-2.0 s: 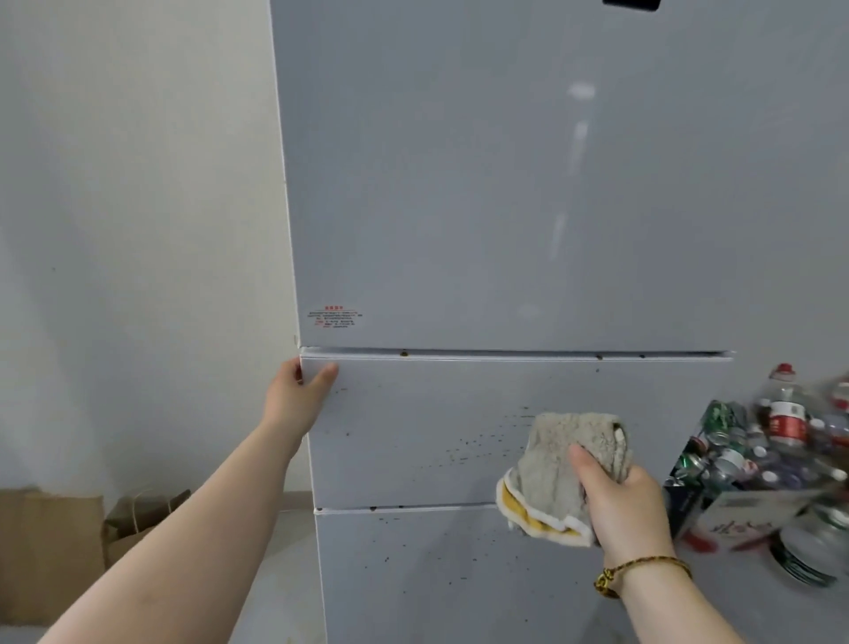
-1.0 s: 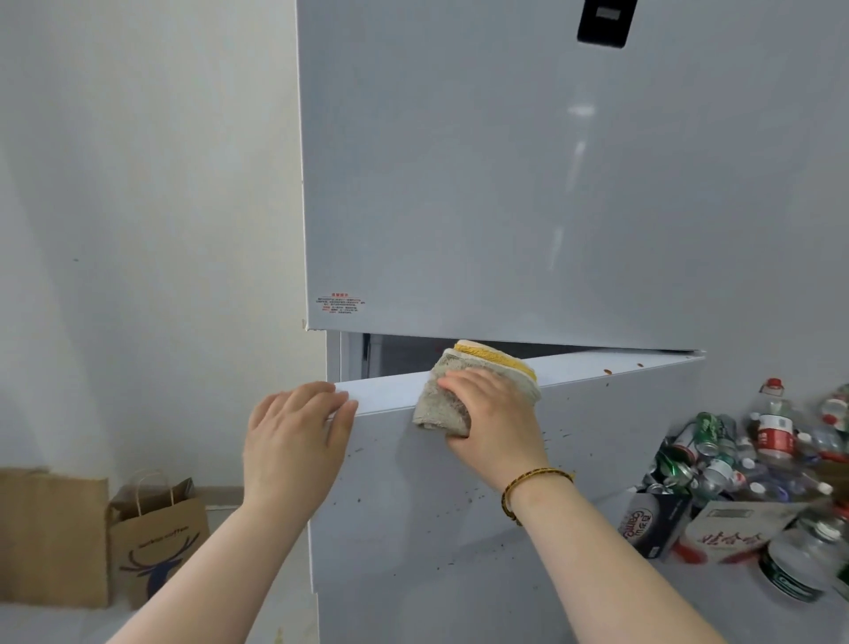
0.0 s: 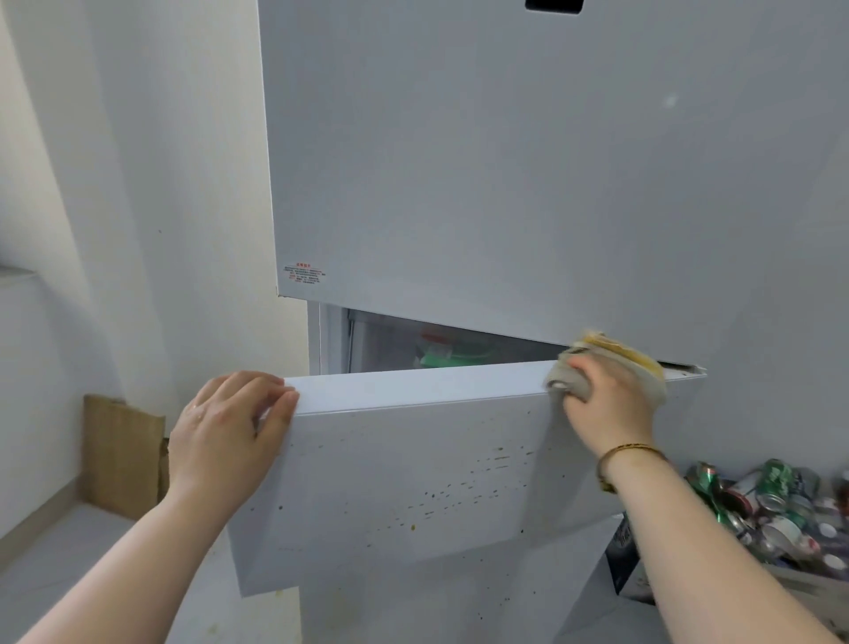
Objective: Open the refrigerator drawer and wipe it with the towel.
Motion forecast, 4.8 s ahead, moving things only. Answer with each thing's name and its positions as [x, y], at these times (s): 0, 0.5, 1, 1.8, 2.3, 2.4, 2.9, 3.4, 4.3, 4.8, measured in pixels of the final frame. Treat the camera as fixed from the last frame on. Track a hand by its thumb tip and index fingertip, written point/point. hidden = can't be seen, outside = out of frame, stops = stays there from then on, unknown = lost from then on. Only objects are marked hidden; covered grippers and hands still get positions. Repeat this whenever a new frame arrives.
grey and yellow towel: [604, 370] [598, 367] [532, 359] [527, 356] [375, 332] [375, 341] [359, 340] [334, 334] [315, 364] [396, 356]
middle refrigerator door (drawer): [458, 481] [461, 466] [469, 475] [456, 447] [454, 408] stops
left hand: [289, 387]/[285, 401] [286, 369]/[287, 388] [287, 383]/[287, 404] [244, 368]/[233, 365] [268, 326]/[270, 324] [276, 320]/[277, 318] [282, 314]/[281, 317] [267, 302]/[287, 315] [257, 301]/[284, 317] [302, 339]/[285, 304]
right hand: [570, 378]/[561, 362] [576, 398]/[563, 363] [505, 374]/[485, 346] [496, 371]/[488, 340] [345, 354]/[345, 312] [349, 374]/[340, 320] [336, 353]/[344, 318] [317, 345]/[306, 323] [302, 380]/[288, 353] [379, 381]/[369, 347]

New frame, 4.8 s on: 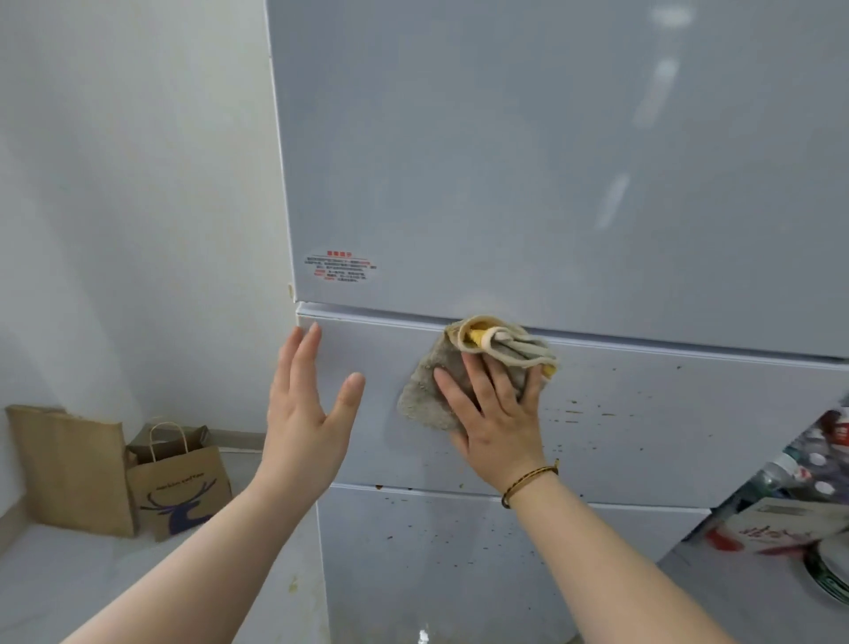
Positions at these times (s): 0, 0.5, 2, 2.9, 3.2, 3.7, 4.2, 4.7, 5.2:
grey and yellow towel: [475, 370] [559, 365] [658, 438] outside [804, 383] [769, 412] [743, 441] [704, 495] [645, 440]
left hand: [351, 368]/[312, 312] [449, 441]/[427, 384] [595, 426]/[565, 367] [577, 433]/[542, 370] [572, 436]/[543, 372] [571, 438]/[545, 369] [565, 444]/[545, 373] [555, 449]/[545, 381] [434, 447]/[410, 378]
right hand: [450, 404]/[437, 361] [544, 398]/[522, 357] [661, 462]/[629, 431] [800, 402]/[822, 364] [770, 407]/[767, 367] [716, 430]/[745, 387] [700, 455]/[745, 415] [668, 485]/[729, 480] [579, 446]/[652, 415]

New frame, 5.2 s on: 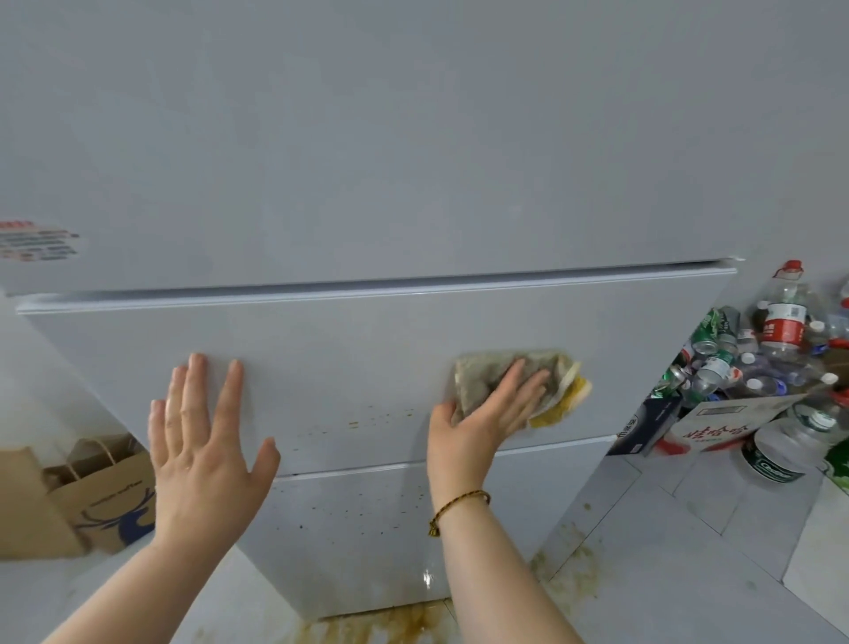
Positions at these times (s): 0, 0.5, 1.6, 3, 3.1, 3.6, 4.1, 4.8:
grey and yellow towel: [517, 385] [469, 439] [385, 350] [235, 425] [281, 381] [344, 435] [548, 414] [360, 469]
left hand: [271, 437]/[229, 363] [249, 444]/[240, 368] [165, 447]/[109, 366] [65, 428]/[73, 363] [108, 419]/[81, 360] [226, 448]/[190, 385] [318, 450]/[288, 392] [165, 482]/[140, 426]
right hand: [454, 402]/[519, 357] [435, 449]/[490, 415] [325, 373]/[359, 320] [235, 453]/[205, 447] [275, 422]/[229, 398] [359, 461]/[318, 453] [545, 453]/[504, 415] [319, 477]/[376, 442]

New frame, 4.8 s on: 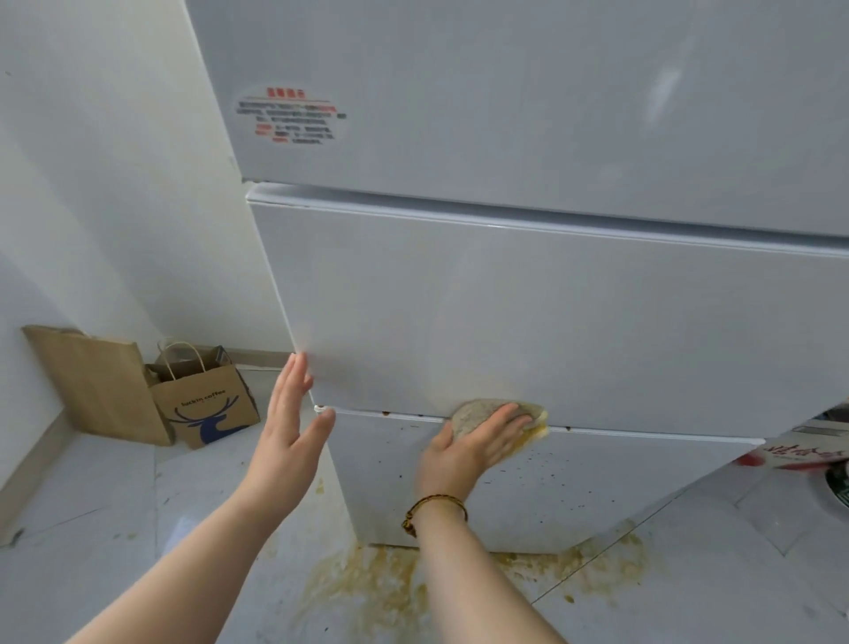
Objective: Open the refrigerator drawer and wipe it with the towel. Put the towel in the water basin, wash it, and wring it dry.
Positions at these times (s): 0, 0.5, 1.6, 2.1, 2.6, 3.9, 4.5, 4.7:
grey and yellow towel: [497, 424] [309, 437] outside hidden outside outside outside outside
left hand: [329, 401]/[311, 343] [246, 424]/[260, 404] outside unknown
right hand: [453, 424]/[516, 400] [287, 460]/[319, 394] outside unknown

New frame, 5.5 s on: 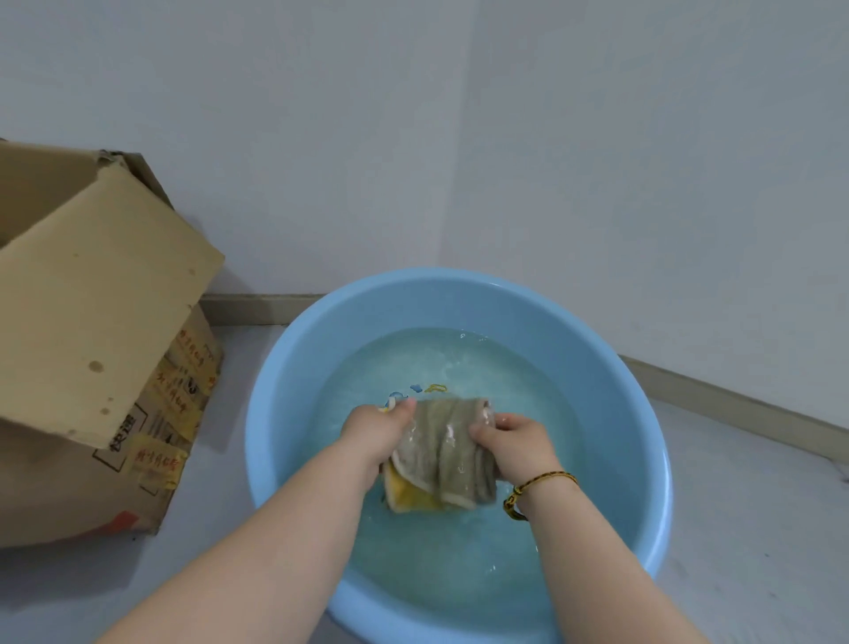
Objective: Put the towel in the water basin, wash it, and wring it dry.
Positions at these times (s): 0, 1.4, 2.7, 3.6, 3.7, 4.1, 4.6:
grey and yellow towel: [440, 453] [461, 404] [471, 412] [470, 403] [480, 371] outside hidden
left hand: [415, 394]/[408, 418] [478, 345]/[475, 367] [491, 382]/[470, 370] [507, 377]/[506, 344] [490, 343]/[491, 314] outside unknown
right hand: [467, 430]/[466, 428] [418, 438]/[465, 375] [461, 427]/[487, 374] [420, 446]/[439, 435] [430, 411]/[448, 399] [452, 3]/outside unknown

